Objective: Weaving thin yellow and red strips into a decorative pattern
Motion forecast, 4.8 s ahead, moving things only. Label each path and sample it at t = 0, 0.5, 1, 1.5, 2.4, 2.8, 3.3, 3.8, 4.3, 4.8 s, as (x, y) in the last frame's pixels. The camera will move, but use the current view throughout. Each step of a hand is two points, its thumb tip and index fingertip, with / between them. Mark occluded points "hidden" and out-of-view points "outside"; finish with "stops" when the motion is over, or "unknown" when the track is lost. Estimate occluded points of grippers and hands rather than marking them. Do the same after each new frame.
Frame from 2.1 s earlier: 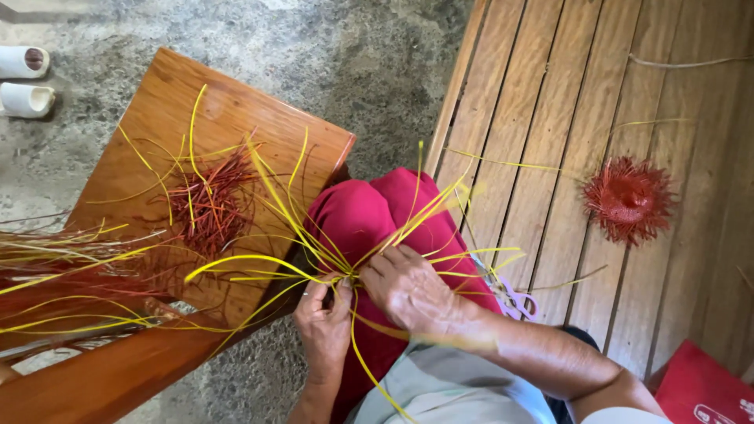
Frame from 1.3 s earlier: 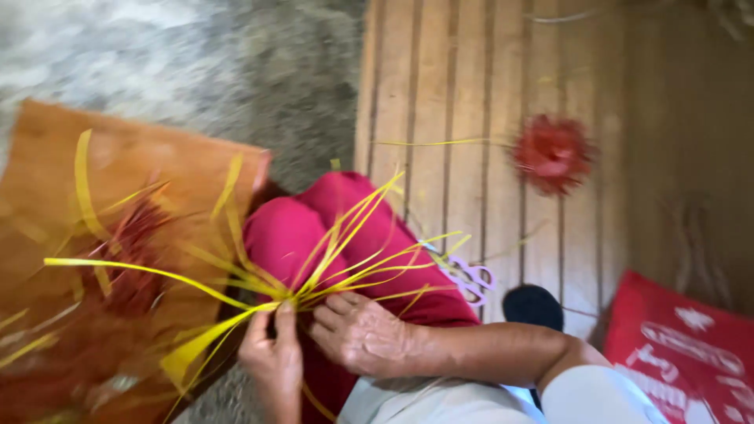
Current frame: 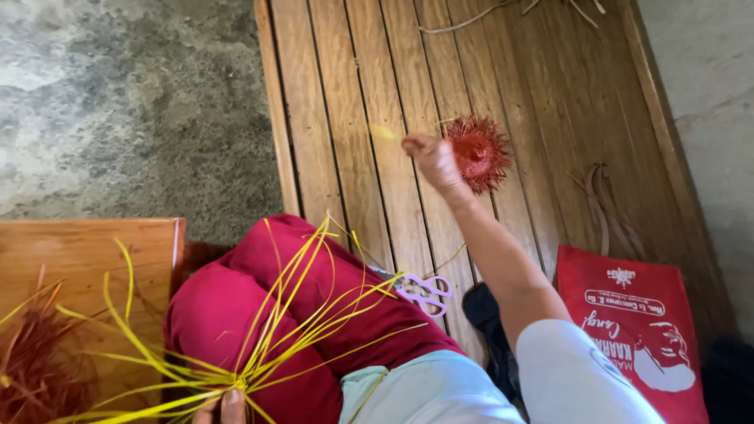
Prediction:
yellow woven piece with radiating strips: (238, 384) (243, 367) (240, 394) (240, 390) (237, 395) (235, 398) (235, 400) (238, 397) (240, 400) (241, 393)
long thin yellow strip: (401, 138) outside outside outside hidden hidden hidden hidden hidden hidden
left hand: (237, 393)/(229, 385) (238, 380)/(234, 372) (211, 395)/(241, 393) (243, 399)/(239, 388) (242, 400)/(233, 398) (233, 408)/(225, 405) outside outside (236, 409)/(229, 405) (220, 410)/(229, 390)
right hand: (401, 149)/(401, 145) (340, 387)/(324, 379) (245, 403)/(248, 397) (248, 395)/(256, 390) (235, 400)/(233, 392) (242, 400)/(237, 399) (235, 401)/(239, 397) (234, 403)/(245, 394) (235, 404)/(233, 399) (235, 398)/(237, 395)

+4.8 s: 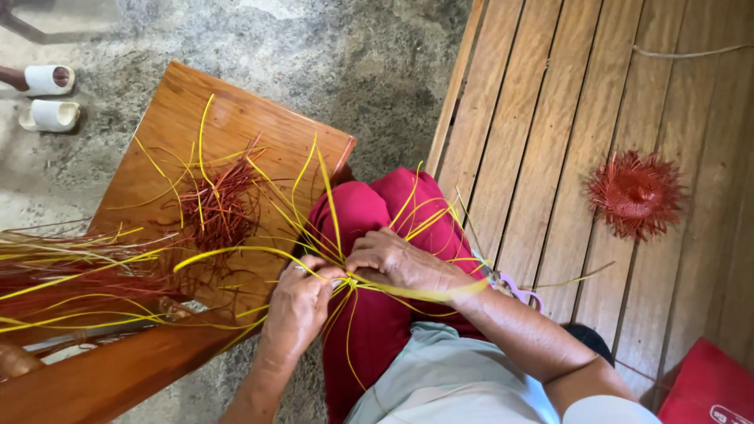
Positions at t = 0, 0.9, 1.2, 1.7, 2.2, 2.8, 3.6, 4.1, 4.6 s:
left hand: (331, 283)/(343, 273) (349, 285)/(347, 281) (351, 286)/(348, 285) (349, 290)/(347, 284) (346, 289)/(348, 282) (349, 287)/(347, 279) (353, 281)/(349, 278) stops
right hand: (349, 278)/(349, 278) (354, 271)/(350, 268) (356, 280)/(348, 273) (352, 290)/(343, 287) (361, 292)/(349, 288) (349, 282)/(339, 273) (354, 281)/(362, 279) (354, 276)/(351, 270) (351, 281)/(365, 280)

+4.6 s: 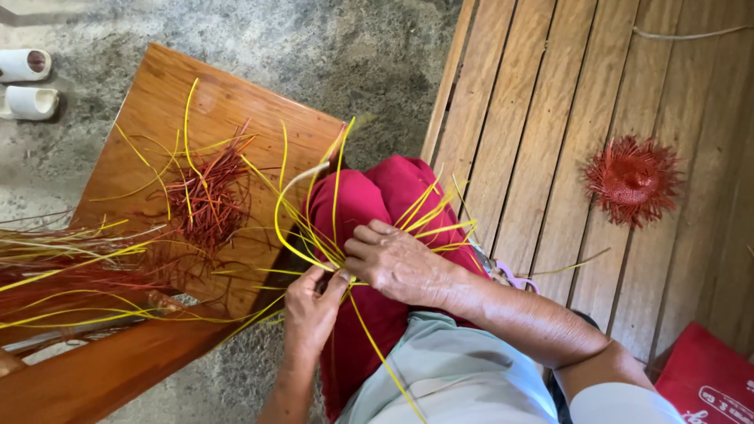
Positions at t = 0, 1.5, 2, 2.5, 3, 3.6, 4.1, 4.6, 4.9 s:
right hand: (345, 272)/(360, 271) (354, 284)/(360, 287) (359, 301)/(352, 286) (399, 345)/(392, 334) (373, 282)/(365, 277) (344, 270)/(341, 270) (345, 274)/(345, 277) (350, 275)/(345, 273) (365, 283)/(339, 275)

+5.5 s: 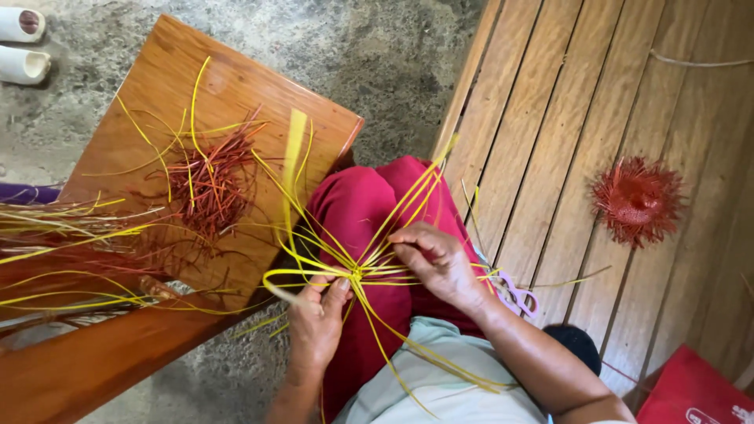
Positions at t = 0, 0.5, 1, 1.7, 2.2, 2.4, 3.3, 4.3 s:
right hand: (395, 251)/(386, 245) (372, 268)/(361, 267) (367, 271)/(359, 262) (367, 274)/(362, 262) (368, 274)/(363, 270) (371, 273)/(364, 267) (365, 282)/(365, 272) (359, 247)/(350, 235)

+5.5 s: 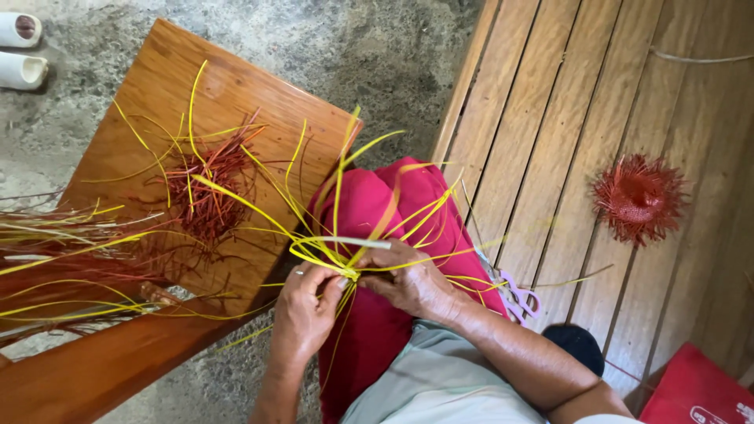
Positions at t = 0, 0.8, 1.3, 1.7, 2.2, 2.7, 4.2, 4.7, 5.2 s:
right hand: (359, 280)/(357, 268) (356, 278)/(355, 265) (352, 277)/(352, 263) (353, 278)/(357, 269) (356, 276)/(360, 271) (362, 275)/(347, 262) (358, 287)/(355, 275) (383, 293)/(365, 286) (371, 296)/(361, 270)

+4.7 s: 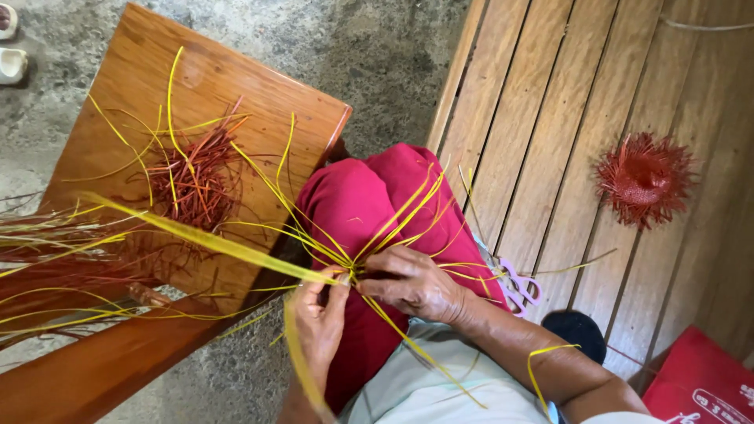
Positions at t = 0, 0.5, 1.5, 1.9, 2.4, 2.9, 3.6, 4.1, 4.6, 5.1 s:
yellow woven piece with radiating strips: (352, 274) (351, 274) (354, 275) (347, 276) (341, 279) (342, 274) (341, 274) (331, 280) (349, 282) (344, 277)
right hand: (378, 294)/(359, 287) (366, 297)/(354, 270) (370, 289)/(358, 274) (359, 285)/(348, 280) (357, 297)/(338, 289) (335, 274)/(333, 271) (340, 284)/(334, 282) (337, 288)/(332, 279) (361, 302)/(350, 297) (346, 288)/(337, 273)

